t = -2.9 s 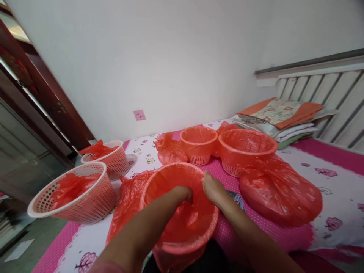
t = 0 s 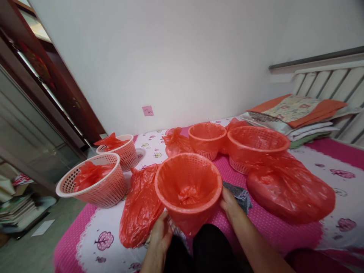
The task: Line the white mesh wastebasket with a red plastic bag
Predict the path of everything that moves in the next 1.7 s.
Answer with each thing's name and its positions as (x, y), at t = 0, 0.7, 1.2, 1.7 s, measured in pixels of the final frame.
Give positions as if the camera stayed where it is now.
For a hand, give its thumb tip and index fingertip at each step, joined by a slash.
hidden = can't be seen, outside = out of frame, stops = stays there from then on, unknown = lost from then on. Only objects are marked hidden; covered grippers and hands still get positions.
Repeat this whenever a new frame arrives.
left hand: (170, 210)/(170, 209) (176, 224)/(174, 223) (171, 224)/(168, 223) unknown
right hand: (210, 182)/(209, 181) (215, 196)/(213, 194) (220, 199)/(222, 200) (231, 186)/(232, 184)

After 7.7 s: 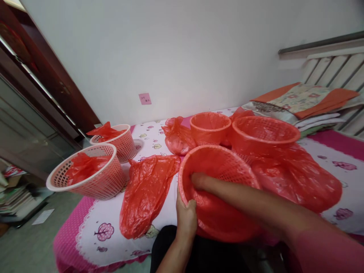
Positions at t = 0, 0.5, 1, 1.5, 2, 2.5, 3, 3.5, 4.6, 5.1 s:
white mesh wastebasket: hidden (214, 186) (198, 177) (198, 177) (198, 177) (198, 177) (198, 177) (198, 177) (194, 176) (215, 198)
red plastic liner bag: hidden (211, 190) (198, 174) (198, 174) (198, 174) (198, 174) (198, 174) (198, 174) (193, 173) (192, 200)

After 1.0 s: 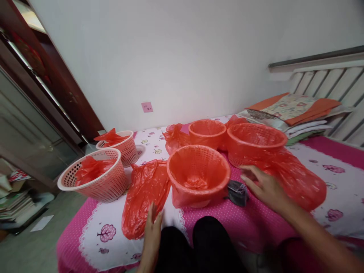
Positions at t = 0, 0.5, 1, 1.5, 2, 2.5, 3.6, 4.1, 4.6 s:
white mesh wastebasket: (198, 176) (198, 176) (198, 176) (198, 176) (198, 176) (198, 176) (193, 177) (211, 196) hidden
red plastic liner bag: (197, 174) (197, 174) (197, 174) (197, 174) (197, 174) (197, 174) (192, 174) (191, 197) hidden
left hand: (158, 212)/(153, 203) (167, 254)/(160, 236) (168, 252)/(162, 232) (170, 245)/(161, 228) (167, 242)/(160, 228) (165, 242)/(158, 229) (211, 187)/(205, 189) (181, 184)/(183, 199) unknown
right hand: (242, 176)/(238, 170) (225, 259)/(219, 242) outside/(199, 261) (213, 263)/(204, 255) (213, 261)/(205, 254) (213, 260)/(204, 253) (214, 262)/(205, 253) (214, 264)/(205, 257) (229, 235)/(214, 234)

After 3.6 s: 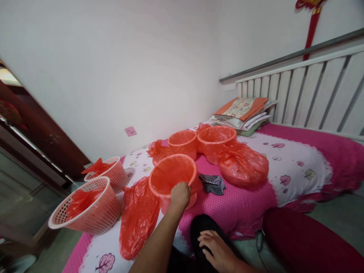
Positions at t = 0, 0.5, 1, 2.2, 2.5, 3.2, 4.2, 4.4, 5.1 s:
white mesh wastebasket: (175, 182) (188, 192) hidden (191, 203) (191, 204) (191, 205) (189, 208) (185, 204) (180, 201)
red plastic liner bag: (173, 180) (173, 198) hidden (180, 211) (181, 213) (181, 215) (180, 219) (177, 217) (171, 208)
left hand: (190, 185)/(187, 190) (164, 189)/(167, 200) unknown
right hand: (208, 253)/(200, 248) (207, 254)/(200, 250) (202, 216)/(197, 223) (187, 218)/(190, 221) (194, 213)/(198, 220) (196, 210)/(199, 214) (202, 203)/(195, 192) (200, 201)/(194, 192) (186, 197)/(188, 203)

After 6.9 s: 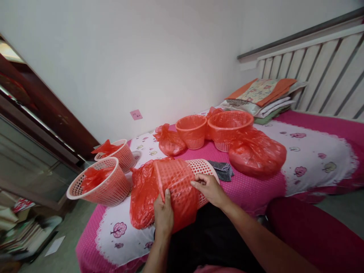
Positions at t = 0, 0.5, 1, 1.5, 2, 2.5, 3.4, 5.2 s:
white mesh wastebasket: (186, 186) (182, 181) (182, 177) (185, 184) (185, 187) (185, 188) (187, 186) (195, 181)
red plastic liner bag: (177, 192) (170, 186) (171, 180) (177, 184) (177, 189) (177, 192) (183, 185) (182, 183)
left hand: (169, 186)/(171, 200) (162, 187)/(162, 201) (163, 194)/(165, 200) (172, 196)/(171, 208) (173, 194)/(166, 184) (171, 187)/(171, 191) (183, 204)/(184, 210) (175, 178)/(176, 189)
right hand: (192, 180)/(196, 186) (210, 167)/(209, 163) (204, 170)/(205, 165) (206, 178)/(208, 179) (207, 181)/(208, 175) (208, 182)/(208, 175) (204, 170)/(206, 175) (188, 201)/(190, 205)

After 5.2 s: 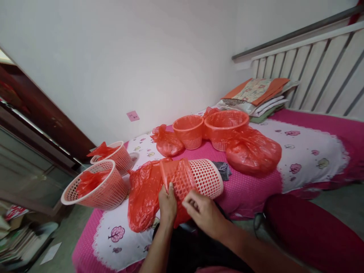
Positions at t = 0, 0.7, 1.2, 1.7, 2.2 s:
white mesh wastebasket: (192, 182) (184, 181) (186, 183) (180, 185) (175, 183)
red plastic liner bag: (179, 185) (177, 188) (178, 188) (176, 188) (170, 185)
left hand: (172, 180)/(173, 191) (167, 186)/(169, 196) (172, 193)/(174, 199) (172, 200)/(173, 200) (179, 210)/(183, 202)
right hand: (186, 202)/(187, 207) (197, 182)/(198, 188) (193, 182)/(196, 186) (200, 177)/(201, 180) (181, 197)/(185, 198)

